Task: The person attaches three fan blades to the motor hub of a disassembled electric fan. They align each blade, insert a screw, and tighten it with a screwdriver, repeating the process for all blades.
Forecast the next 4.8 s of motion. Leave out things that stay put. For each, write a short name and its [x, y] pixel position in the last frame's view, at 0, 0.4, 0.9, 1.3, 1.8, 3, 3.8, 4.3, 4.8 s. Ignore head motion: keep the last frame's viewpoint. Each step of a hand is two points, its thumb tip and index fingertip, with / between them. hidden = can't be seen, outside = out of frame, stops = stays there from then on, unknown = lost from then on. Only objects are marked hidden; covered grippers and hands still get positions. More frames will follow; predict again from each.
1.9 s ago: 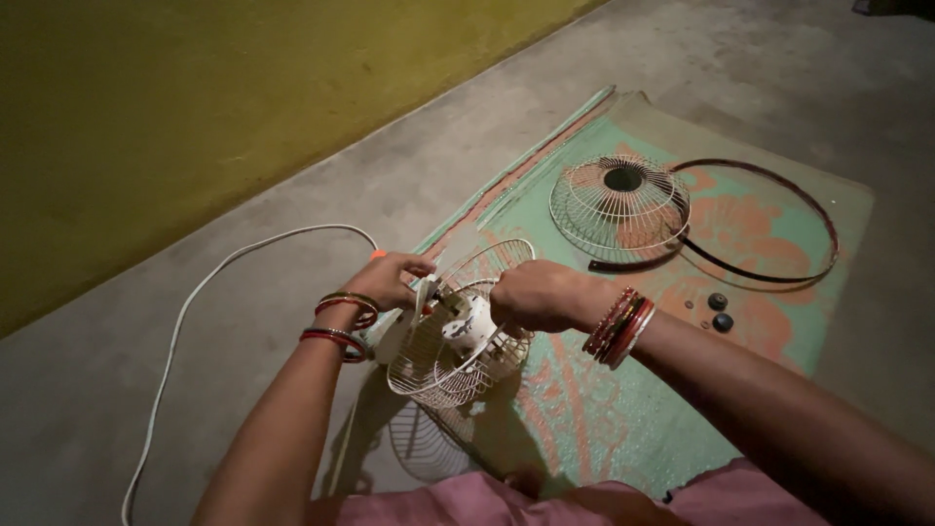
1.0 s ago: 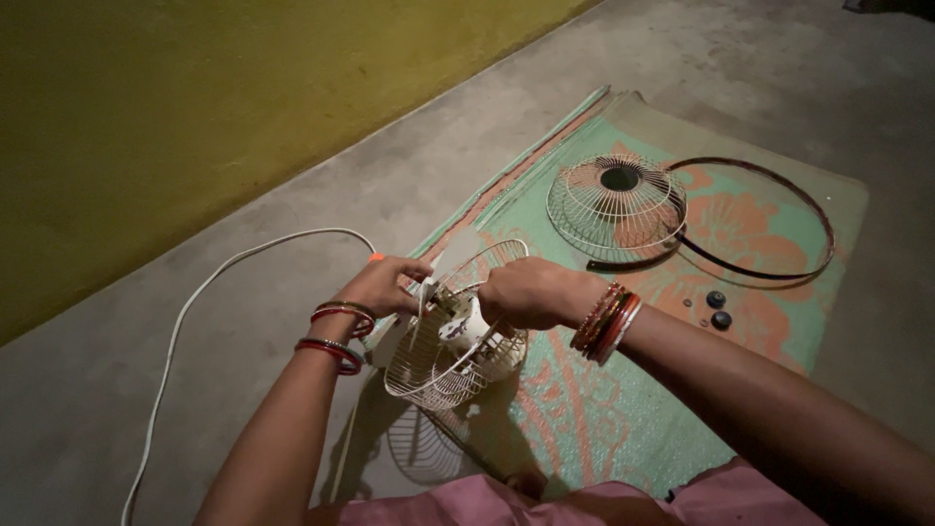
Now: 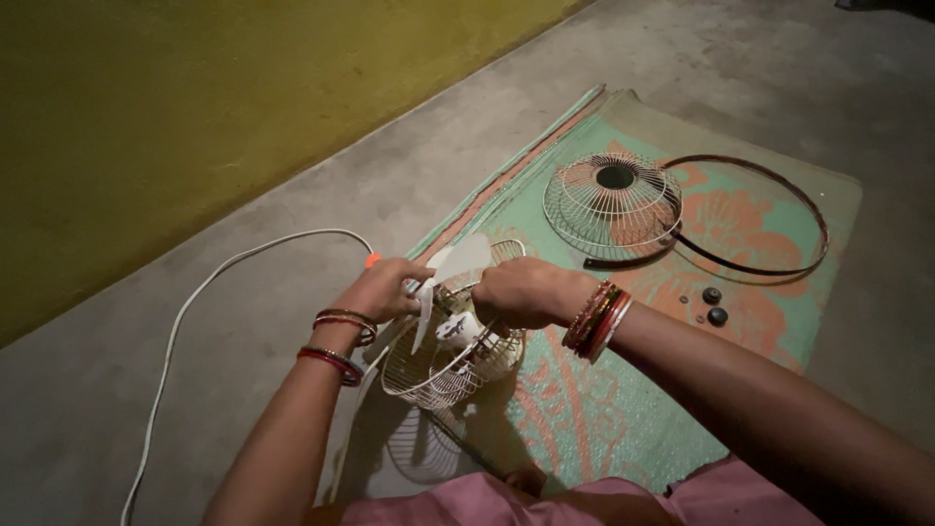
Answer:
white fan blade assembly: [431, 286] [435, 292] [442, 294] [436, 290] [438, 293] [437, 296] [440, 296] [445, 301] [450, 300]
fan motor with rear wire guard: [459, 327] [458, 329] [462, 325] [459, 325] [460, 325] [461, 331] [475, 326] [490, 336] [476, 334]
left hand: [423, 307]/[435, 271] [426, 313]/[439, 278] [434, 320]/[447, 279] [427, 315]/[438, 279] [431, 317]/[444, 280] [428, 318]/[438, 283] [434, 317]/[435, 281] [436, 321]/[441, 285] [446, 318]/[444, 285]
right hand: [499, 318]/[505, 319] [497, 323]/[501, 325] [498, 318]/[497, 322] [497, 319]/[501, 319] [494, 320]/[495, 320] [490, 334]/[491, 333] [527, 315]/[509, 322] [542, 323]/[519, 331] [675, 337]/[678, 329]

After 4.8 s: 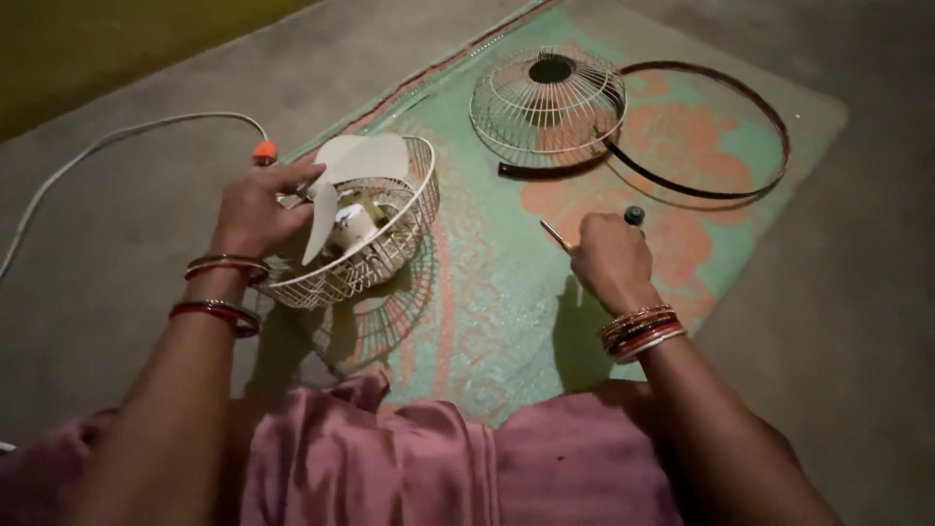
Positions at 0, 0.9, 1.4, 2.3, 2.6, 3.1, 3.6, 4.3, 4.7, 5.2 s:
white fan blade assembly: [323, 184] [310, 183] [306, 182] [294, 171] [295, 172] [295, 172] [296, 171] [304, 175] stops
fan motor with rear wire guard: [355, 226] [346, 223] [342, 222] [329, 214] [329, 216] stops
yellow screwdriver: [583, 254] [547, 199] [415, 168] [362, 155] [362, 158] [359, 156] [361, 158] [361, 160] [361, 168] [354, 169]
left hand: [316, 204]/[316, 166] [305, 204]/[307, 162] [295, 202]/[301, 163] [289, 195]/[288, 152] [285, 194]/[290, 151] [286, 196]/[294, 153] [291, 194]/[296, 151] [292, 199]/[299, 156] stops
right hand: [584, 250]/[591, 241] [546, 223]/[573, 218] [432, 176]/[446, 172] [382, 167]/[383, 148] [381, 170]/[383, 154] [376, 170]/[378, 152] [379, 168]/[381, 153] [376, 172]/[383, 156] [363, 163]/[392, 168] [371, 170]/[379, 160]

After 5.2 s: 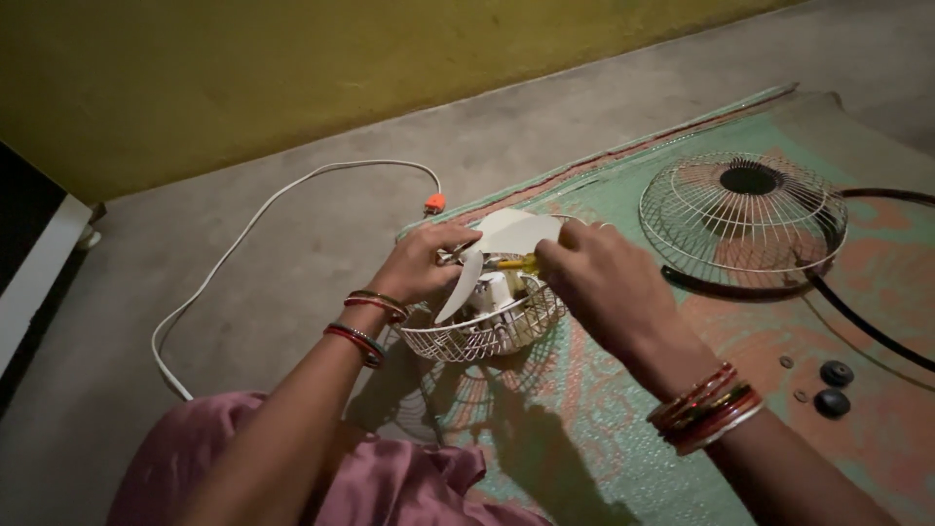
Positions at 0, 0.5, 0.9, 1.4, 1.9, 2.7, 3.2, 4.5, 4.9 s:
white fan blade assembly: [475, 250] [474, 246] [470, 246] [472, 251] [477, 252] [446, 212] [440, 212] [465, 229] [495, 240]
fan motor with rear wire guard: [489, 292] [490, 294] [491, 296] [493, 300] [495, 299] [481, 292] [485, 294] [564, 246] [557, 242]
yellow screwdriver: [532, 264] [547, 251] [629, 228] [647, 280] [607, 332] stops
left hand: [462, 268]/[479, 231] [457, 265]/[478, 229] [456, 264]/[475, 229] [456, 269]/[475, 236] [464, 273]/[481, 237] [441, 231]/[456, 190] [428, 237]/[441, 187] [450, 257]/[463, 207] [478, 269]/[492, 222]
right hand: [544, 267]/[555, 259] [559, 253]/[565, 248] [629, 239]/[642, 222] [659, 297]/[668, 290] [611, 271]/[611, 286] [554, 289]/[559, 296] [577, 299]/[585, 304] [683, 260]/[673, 265] [696, 284]/[669, 286]

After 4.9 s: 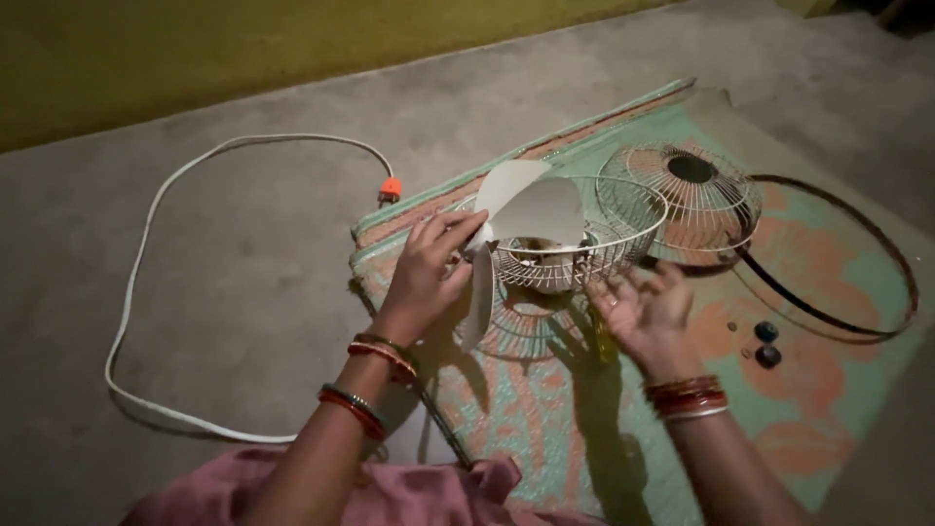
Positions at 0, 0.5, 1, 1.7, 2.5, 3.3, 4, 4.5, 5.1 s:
white fan blade assembly: [485, 234] [466, 226] [452, 221] [455, 213] [456, 198] [452, 187] [453, 185] [459, 186] [557, 143]
small metal screw: hidden hidden hidden hidden [494, 200] [471, 193] [468, 196] hidden hidden
left hand: [464, 266]/[483, 214] [466, 250]/[467, 195] [461, 244]/[450, 183] [459, 243]/[459, 174] [466, 230]/[456, 162] [460, 214]/[451, 149] [452, 214]/[447, 150] [448, 222]/[454, 156] [533, 168]/[554, 124]
right hand: [659, 266]/[625, 267] [495, 300]/[484, 286] [477, 276]/[474, 282] [477, 311]/[466, 296] [510, 206]/[514, 193] [487, 204]/[494, 192] [484, 205]/[486, 192] [483, 203]/[480, 190] [565, 157]/[575, 126]

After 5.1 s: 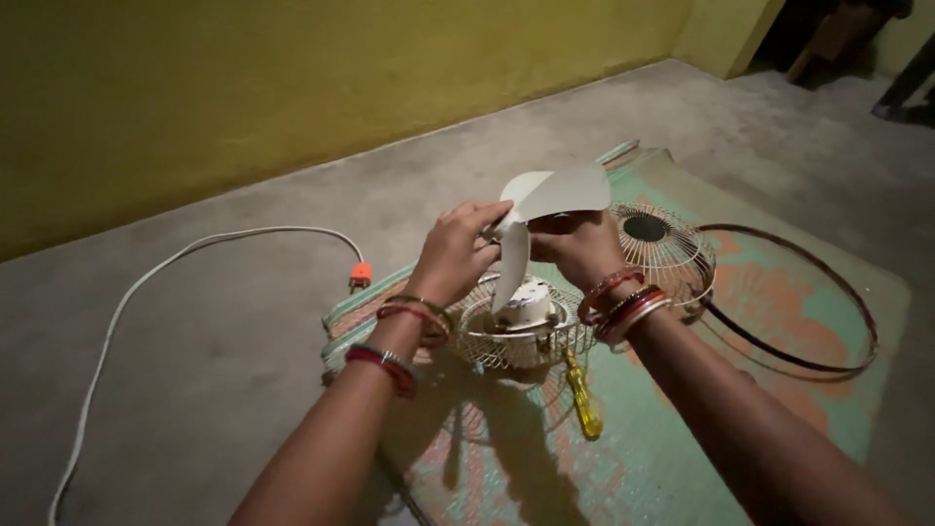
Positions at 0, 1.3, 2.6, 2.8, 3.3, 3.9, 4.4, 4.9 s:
white fan blade assembly: [513, 222] [525, 244] [556, 278] [558, 285] [564, 296] stops
fan motor with rear wire guard: [524, 311] [524, 311] [544, 338] [552, 345] [562, 350] [555, 347] stops
left hand: [493, 246]/[508, 205] [508, 263]/[536, 240] [526, 297]/[558, 271] [525, 310]/[557, 278] [537, 310]/[570, 286] [537, 305]/[575, 288] [532, 311]/[574, 290] [533, 312]/[575, 288]
right hand: [521, 236]/[528, 205] [534, 260]/[533, 260] [566, 306]/[562, 286] [568, 315]/[566, 292] [568, 327]/[554, 311] [558, 320]/[557, 316] [551, 315]/[548, 321] [558, 307]/[540, 302]

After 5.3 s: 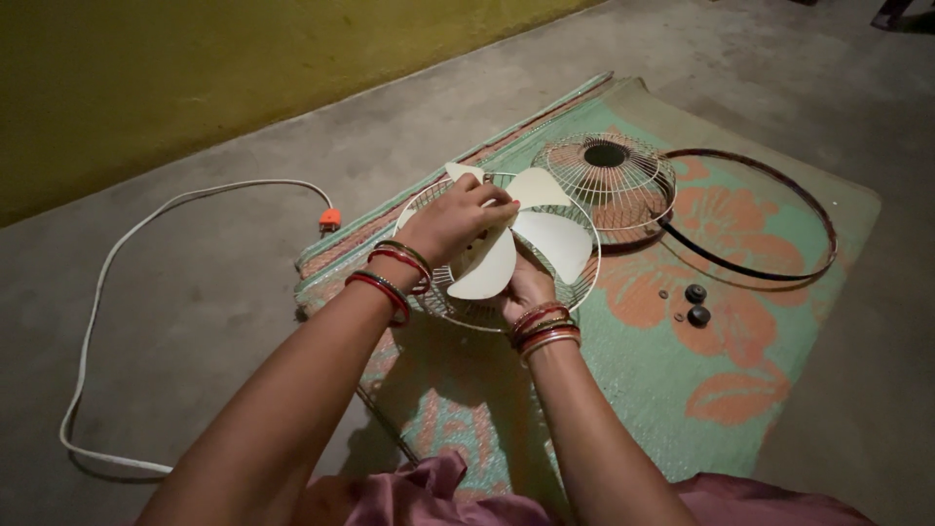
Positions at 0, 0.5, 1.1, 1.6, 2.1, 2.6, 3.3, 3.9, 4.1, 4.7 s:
white fan blade assembly: [513, 218] [508, 217] [509, 215] [510, 224] [511, 221] [509, 222] [509, 218] [493, 210] [476, 199] [456, 303]
fan motor with rear wire guard: [498, 262] [494, 263] [495, 258] [495, 267] [497, 264] [496, 266] [494, 260] [487, 255] [479, 247] [461, 374]
left hand: [482, 229]/[520, 209] [491, 222]/[513, 210] [483, 217]/[517, 206] [478, 236]/[517, 215] [483, 241]/[515, 211] [474, 248]/[513, 215] [475, 239]/[513, 210] [466, 230]/[495, 197] [452, 219]/[478, 186] [433, 326]/[460, 296]
right hand: [501, 235]/[492, 233] [508, 231]/[503, 232] [500, 228]/[499, 230] [508, 238]/[502, 236] [507, 239]/[503, 237] [506, 243]/[504, 233] [508, 295]/[502, 280] [495, 292]/[497, 286] [483, 283]/[480, 274] [423, 322]/[414, 301]

